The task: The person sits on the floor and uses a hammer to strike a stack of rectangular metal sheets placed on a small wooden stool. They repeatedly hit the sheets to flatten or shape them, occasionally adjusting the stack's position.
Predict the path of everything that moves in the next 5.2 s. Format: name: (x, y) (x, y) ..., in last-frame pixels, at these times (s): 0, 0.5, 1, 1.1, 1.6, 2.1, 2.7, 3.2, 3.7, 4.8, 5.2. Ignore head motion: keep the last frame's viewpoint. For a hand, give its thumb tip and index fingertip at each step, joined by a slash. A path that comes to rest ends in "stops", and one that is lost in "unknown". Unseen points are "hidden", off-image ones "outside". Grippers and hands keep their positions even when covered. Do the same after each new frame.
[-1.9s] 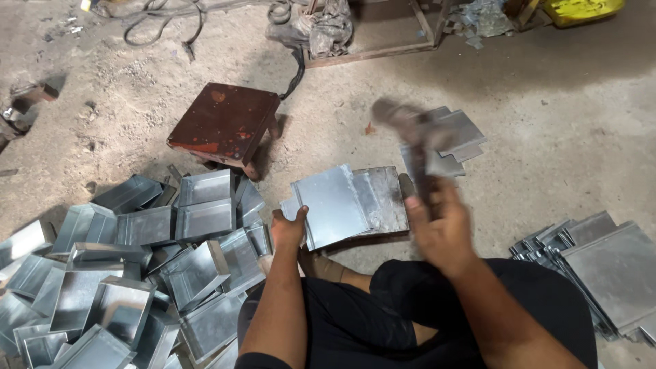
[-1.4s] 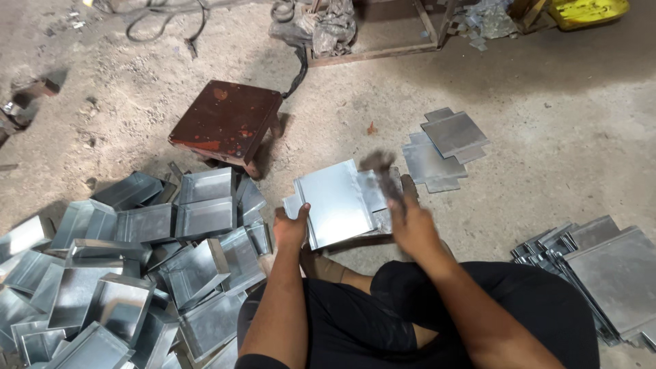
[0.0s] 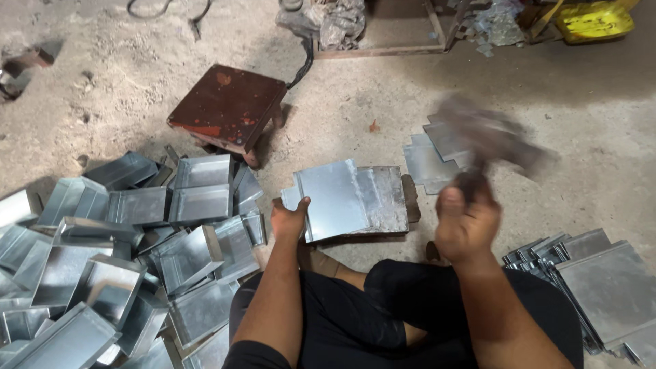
ball-peen hammer: (480, 159) (422, 160) (390, 185) (425, 157) (378, 198) (379, 212) (382, 207) (443, 215) (478, 183) (436, 197) (384, 207)
flat notched metal sheet: (331, 200) (328, 200) (327, 198) (327, 199) (327, 199) (328, 199) (325, 197) (321, 195) stops
left hand: (308, 200)/(278, 201) (302, 198)/(276, 201) (299, 199)/(273, 201) (299, 198)/(275, 200) (296, 197)/(273, 200) (307, 200)/(273, 202) (303, 199)/(269, 201) (300, 197)/(266, 201) stops
right hand: (444, 192)/(442, 195) (417, 191)/(420, 191) (395, 211)/(401, 212) (422, 191)/(425, 193) (387, 220)/(395, 222) (386, 226)/(394, 220) (382, 225)/(392, 223) (418, 223)/(417, 216) (438, 208)/(431, 217) (418, 228)/(422, 225) (397, 240)/(400, 234)

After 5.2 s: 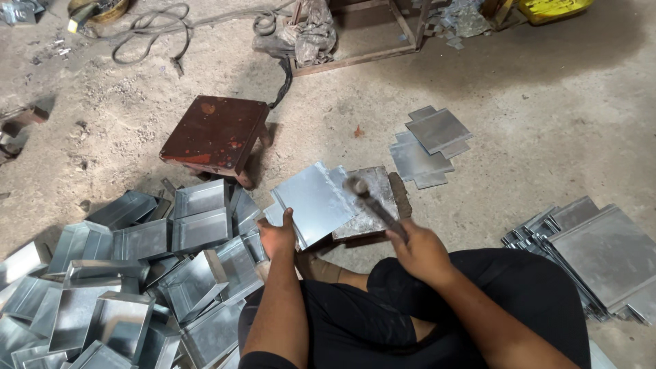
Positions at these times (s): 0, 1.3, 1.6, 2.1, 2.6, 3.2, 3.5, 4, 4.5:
ball-peen hammer: (375, 206) (492, 182) (373, 179) (397, 160) (476, 137) (564, 230) (384, 217) (377, 218) (376, 215)
flat notched metal sheet: (314, 204) (332, 217) (327, 218) (341, 173) (345, 210) (336, 209) (329, 208) (324, 206) (320, 205)
left hand: (290, 208)/(259, 218) (310, 216)/(284, 217) (304, 218)/(280, 219) (298, 211)/(297, 208) (287, 233)/(292, 211) (304, 214)/(288, 214) (298, 215)/(284, 217) (291, 213)/(279, 216) (284, 213)/(274, 215)
right hand: (391, 236)/(395, 230) (446, 209)/(435, 197) (385, 202)/(389, 200) (406, 186)/(404, 202) (452, 174)/(450, 177) (544, 228)/(569, 198) (394, 224)/(399, 217) (386, 226)/(389, 218) (385, 222)/(387, 216)

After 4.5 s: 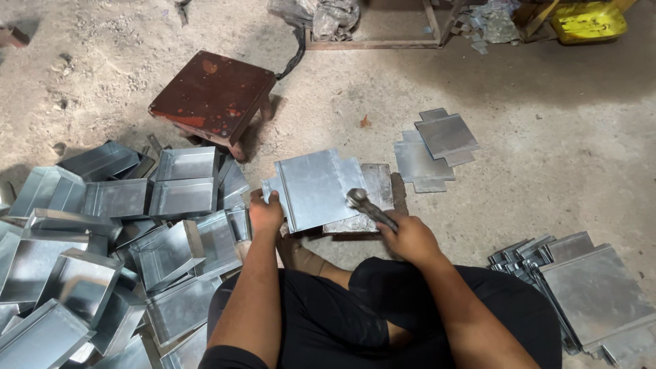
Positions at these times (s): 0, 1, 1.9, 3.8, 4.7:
ball-peen hammer: (371, 211) (372, 189) (422, 164) (378, 183) (438, 131)
flat notched metal sheet: (315, 190) (326, 202) (341, 174) (328, 209) (330, 213)
left hand: (275, 192)/(264, 191) (277, 197)/(266, 192) (283, 221)/(283, 232) (313, 204)/(282, 196) (314, 201)/(287, 193)
right hand: (379, 220)/(382, 214) (374, 205)/(378, 191) (418, 186)/(423, 180) (394, 186)/(406, 160) (428, 176)/(437, 153)

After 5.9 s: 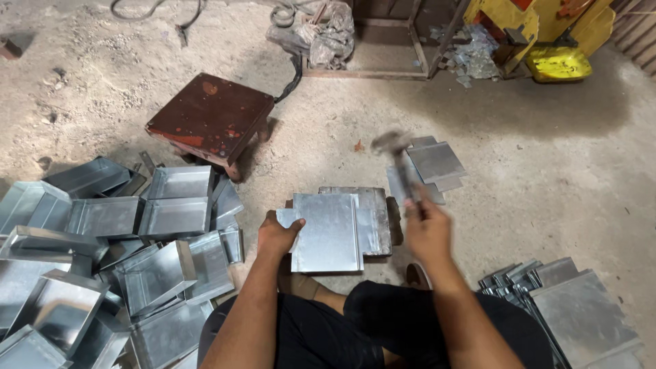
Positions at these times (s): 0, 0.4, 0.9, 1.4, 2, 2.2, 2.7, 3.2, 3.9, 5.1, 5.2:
ball-peen hammer: (401, 169) (425, 202) (568, 191) (463, 133) (420, 156) (571, 199) (500, 126) (386, 182) (400, 160) (374, 195) (407, 158)
left hand: (304, 222)/(273, 214) (303, 222)/(276, 215) (302, 222)/(273, 216) (301, 223)/(277, 217) (300, 223)/(275, 218) (301, 222)/(277, 216) (298, 221)/(274, 217) (297, 220)/(274, 215) (294, 215)/(271, 206) stops
right hand: (407, 206)/(415, 186) (398, 227)/(399, 212) (505, 215)/(511, 188) (454, 195)/(454, 179) (425, 198)/(431, 178) (460, 218)/(470, 191) (468, 192)/(472, 173) (393, 217)/(399, 199) (405, 207)/(416, 189) (386, 226)/(393, 204) (413, 205)/(425, 182)

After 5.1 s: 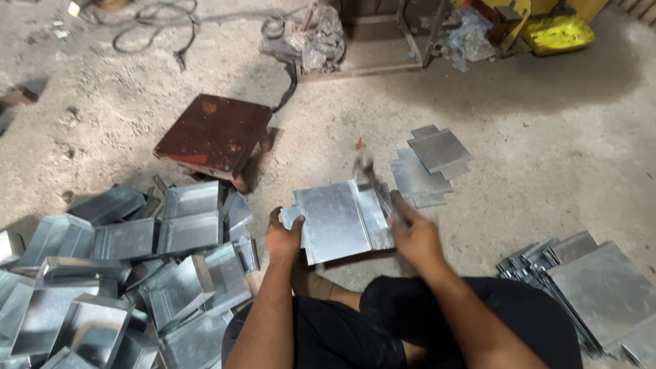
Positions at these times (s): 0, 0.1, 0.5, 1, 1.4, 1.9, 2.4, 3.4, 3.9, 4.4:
ball-peen hammer: (375, 189) (401, 148) (388, 204) (576, 183) (427, 146) (388, 198) (403, 210) (543, 110) (378, 205) (373, 218)
right hand: (391, 218)/(396, 196) (413, 194)/(423, 170) (396, 230)/(402, 216) (462, 206)/(476, 183) (432, 191)/(441, 171) (401, 228)/(408, 216) (409, 238)/(414, 224) (482, 176)/(490, 157) (391, 221)/(396, 204) (392, 227)/(397, 209)

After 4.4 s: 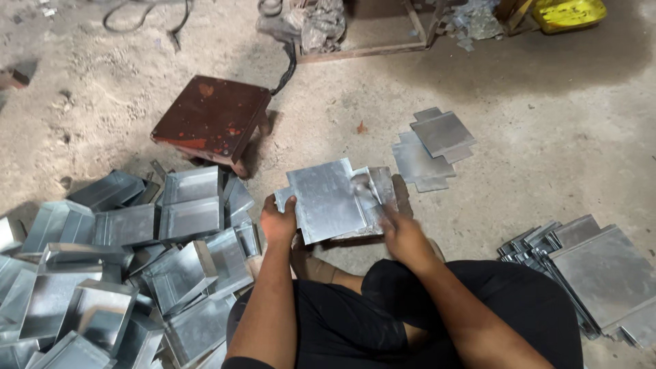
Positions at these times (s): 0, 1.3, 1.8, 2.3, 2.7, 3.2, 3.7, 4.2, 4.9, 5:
ball-peen hammer: (372, 200) (375, 207) (473, 210) (559, 182) (390, 165) (377, 206) (457, 210) (574, 201) (585, 233) (426, 219)
right hand: (391, 209)/(396, 190) (386, 222)/(390, 203) (419, 211)/(429, 191) (495, 193)/(509, 173) (403, 203)/(409, 181) (389, 224)/(395, 206) (424, 225)/(431, 206) (497, 218)/(503, 187) (473, 237)/(474, 214) (416, 232)/(421, 215)

